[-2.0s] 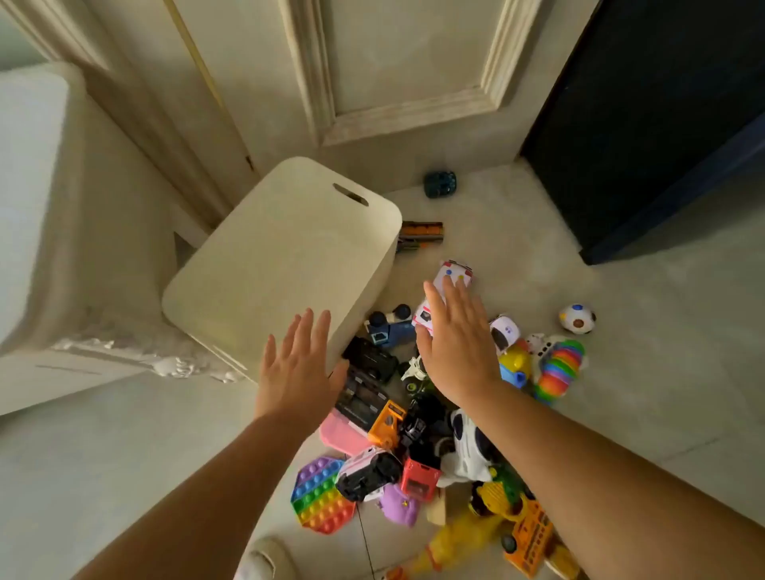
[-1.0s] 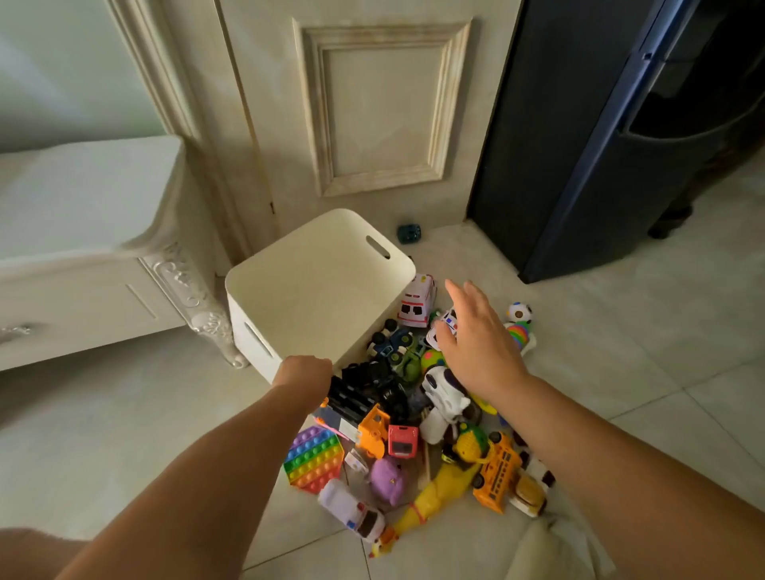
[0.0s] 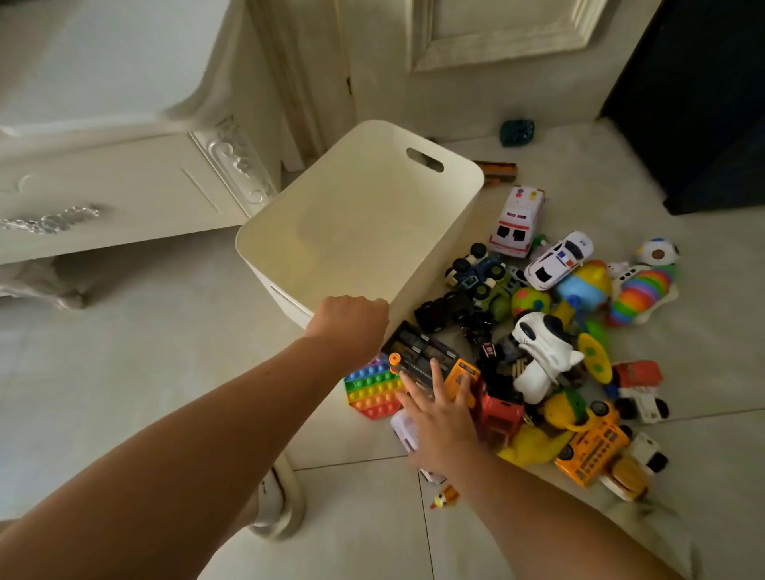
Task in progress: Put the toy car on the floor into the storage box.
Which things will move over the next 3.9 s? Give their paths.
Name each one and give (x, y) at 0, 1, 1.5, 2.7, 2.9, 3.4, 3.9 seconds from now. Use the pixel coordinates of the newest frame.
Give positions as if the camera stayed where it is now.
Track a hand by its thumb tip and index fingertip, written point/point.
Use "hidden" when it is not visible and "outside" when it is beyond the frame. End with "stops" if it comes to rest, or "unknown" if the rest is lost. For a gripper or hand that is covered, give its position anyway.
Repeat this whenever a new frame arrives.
cream plastic storage box: (359, 227) (325, 271) (318, 277) (308, 369) (311, 361) stops
large white toy ambulance: (518, 220) (518, 220) (518, 220) (518, 220) (518, 220) (519, 217) (501, 203)
rainbow octagonal pop-it toy: (374, 387) (379, 394) (397, 399) (447, 382) stops
left hand: (377, 317)/(371, 311) (327, 366)/(322, 359) (322, 381)/(315, 382) (452, 476)/(413, 466) (424, 342)/(398, 383) (471, 238)/(473, 218) (452, 211)/(458, 186)
right hand: (406, 452)/(399, 383) (389, 460)/(372, 437) (413, 436)/(409, 411) (468, 361)/(457, 369) (479, 319)/(465, 312) (506, 210)/(524, 187) (504, 185)/(515, 168)

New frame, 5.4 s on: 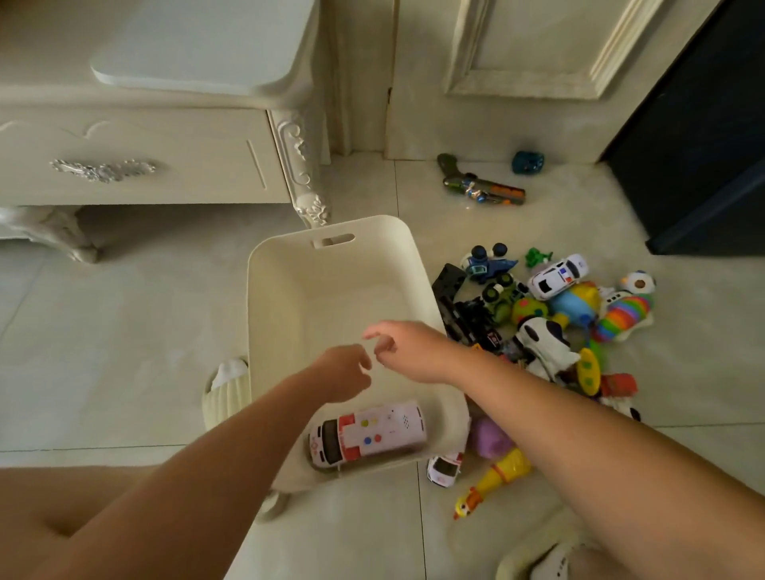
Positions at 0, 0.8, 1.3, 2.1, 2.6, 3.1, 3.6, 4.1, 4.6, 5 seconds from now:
small white toy ambulance van: (446, 466) (437, 458) (518, 327) (355, 318) (334, 331) (363, 361) (378, 364) stops
red toy bus: (508, 373) (508, 373) (508, 373) (496, 374) (429, 233) (402, 349) (404, 352) (409, 364) stops
left hand: (367, 377)/(368, 365) (433, 331)/(444, 334) (493, 317)/(476, 316) (382, 323)/(368, 321) (353, 327)/(346, 333) (379, 362)/(375, 361) (391, 364)/(386, 369) (381, 326)/(365, 323) (523, 271)/(535, 249) (515, 277)/(514, 265)
right hand: (381, 356)/(362, 336) (466, 443)/(449, 406) (531, 343)/(557, 336) (494, 381)/(497, 350) (444, 251)/(460, 244) (398, 362)/(411, 358) (403, 373)/(411, 364) (506, 293)/(501, 270) (552, 289)/(565, 268) (529, 280)/(540, 268)

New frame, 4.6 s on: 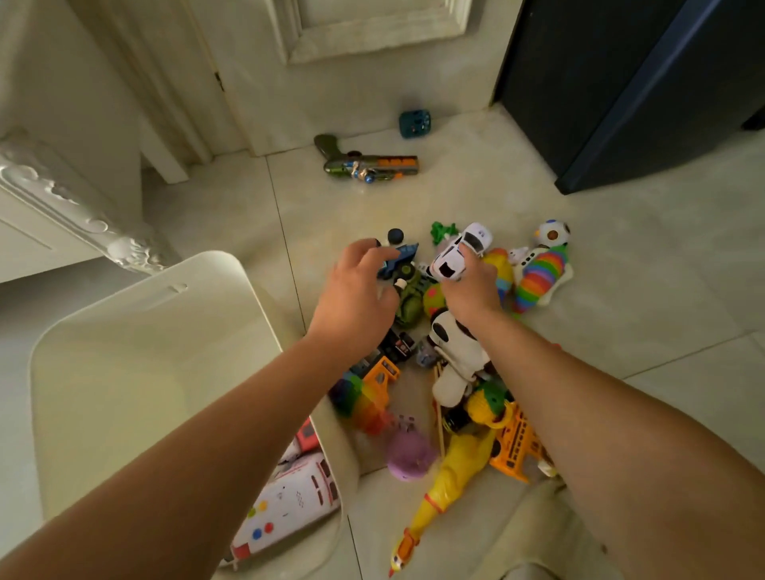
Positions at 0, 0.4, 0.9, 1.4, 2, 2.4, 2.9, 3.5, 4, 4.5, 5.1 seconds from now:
white toy police car: (461, 251) (462, 246) (349, 266) (304, 211) (191, 223) (133, 412) (195, 451) (188, 438) (195, 466) (197, 489) (197, 489)
blue toy truck: (397, 255) (397, 255) (397, 255) (384, 254) (326, 200) (193, 379) (234, 432) (230, 440) (224, 446) (231, 451) (231, 451)
left hand: (386, 281)/(397, 248) (395, 280)/(397, 262) (368, 250)/(364, 252) (308, 199)/(308, 193) (184, 213)/(211, 193) (128, 378)/(148, 386) (198, 432)/(203, 445) (191, 467)/(183, 448) (204, 480)/(186, 430) (148, 334)/(167, 306) (269, 219)/(303, 212)
right hand: (448, 277)/(460, 246) (427, 268)/(438, 250) (373, 255)/(378, 228) (381, 279)/(377, 232) (297, 216)/(318, 191) (128, 372)/(160, 372) (205, 415)/(239, 407) (233, 452)/(251, 411) (239, 456)/(246, 421) (182, 342)/(160, 337) (330, 281)/(334, 263)

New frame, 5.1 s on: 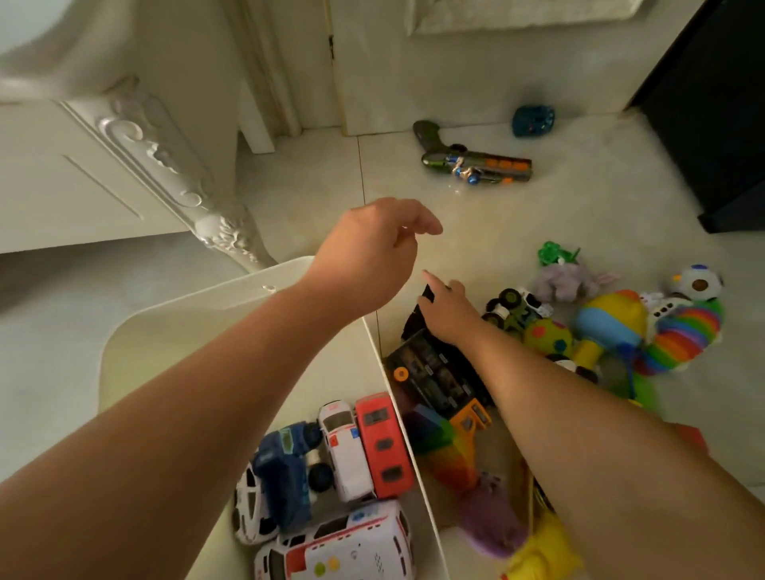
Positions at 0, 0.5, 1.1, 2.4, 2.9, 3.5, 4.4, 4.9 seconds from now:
black toy truck with bright green cab: (421, 313) (447, 244) (459, 228) (44, 395) (243, 374) (308, 363) (312, 375) (315, 383)
olive green toy truck: (514, 313) (508, 308) (500, 303) (190, 366) (295, 343) (336, 338) (358, 366) (358, 366)
orange and black toy carrier truck: (435, 383) (435, 383) (435, 383) (435, 383) (435, 383) (435, 383) (435, 383) (439, 398)
left hand: (396, 227)/(438, 224) (464, 235)/(426, 208) (479, 234)/(472, 227) (103, 404)/(185, 329) (274, 367)/(263, 368) (308, 385)/(308, 381) (461, 307)/(495, 302) (421, 291)/(454, 277)
right hand: (420, 296)/(425, 274) (462, 225)/(472, 189) (478, 305)/(517, 282) (237, 332)/(255, 343) (292, 377)/(321, 348) (353, 376)/(345, 342) (464, 365)/(468, 341) (447, 371)/(457, 367)

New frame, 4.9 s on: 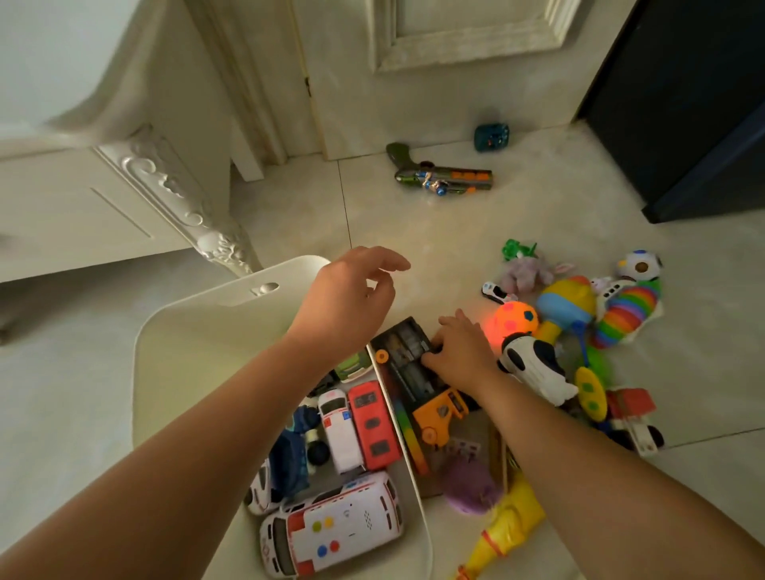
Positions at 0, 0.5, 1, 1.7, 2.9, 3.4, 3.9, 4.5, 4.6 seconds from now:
orange and black toy carrier truck: (416, 377) (400, 278) (277, 267) (121, 307) (247, 513) (239, 485) stops
black toy motorcycle: (458, 368) (458, 368) (447, 366) (293, 354) (250, 394) (254, 381) stops
orange-yellow toy school bus: (589, 497) (589, 497) (589, 497) (589, 497) (589, 497) (589, 497) (589, 497) (613, 487) (631, 477)
left hand: (382, 274)/(408, 262) (405, 269)/(372, 228) (259, 270)/(287, 259) (39, 341)/(103, 292) (205, 403)/(214, 390) (244, 349)/(265, 337) (539, 398)/(554, 393) (566, 472)/(555, 451) (598, 493)/(578, 460)
right hand: (422, 353)/(432, 351) (439, 226)/(430, 251) (423, 366)/(439, 335) (208, 377)/(230, 331) (197, 532)/(247, 489) (251, 441)/(252, 436) (625, 410)/(613, 395) (584, 454)/(613, 430) (596, 437)/(618, 415)

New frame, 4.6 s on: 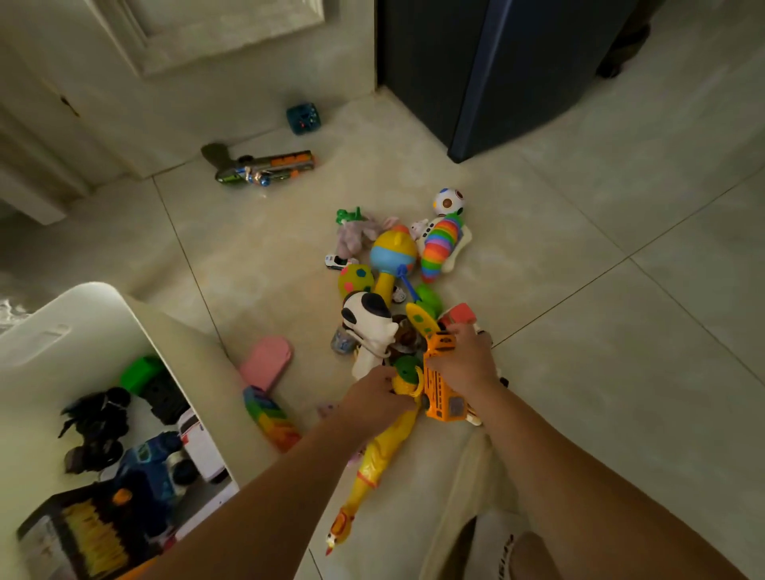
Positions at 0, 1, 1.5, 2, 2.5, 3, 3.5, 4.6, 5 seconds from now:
orange-yellow toy school bus: (445, 378) (330, 362) (343, 334) (282, 324) (228, 343) outside outside outside outside
red and white toy truck: (460, 321) (461, 325) (389, 312) (347, 323) (308, 340) outside outside (139, 461) (134, 521)
yellow and white toy truck: (472, 400) (472, 400) (472, 400) (472, 400) (468, 342) outside (87, 460) hidden hidden
left hand: (423, 401)/(414, 381) (357, 359)/(345, 349) (329, 309)/(373, 318) (263, 296)/(338, 295) (207, 313)/(294, 311) outside outside outside outside
right hand: (424, 357)/(441, 332) (456, 353)/(472, 311) (369, 320)/(390, 285) (466, 350)/(493, 341) (462, 318)/(480, 307) (37, 399)/(60, 354) (91, 431)/(132, 388) (100, 455)/(134, 424) (138, 540)/(126, 493)

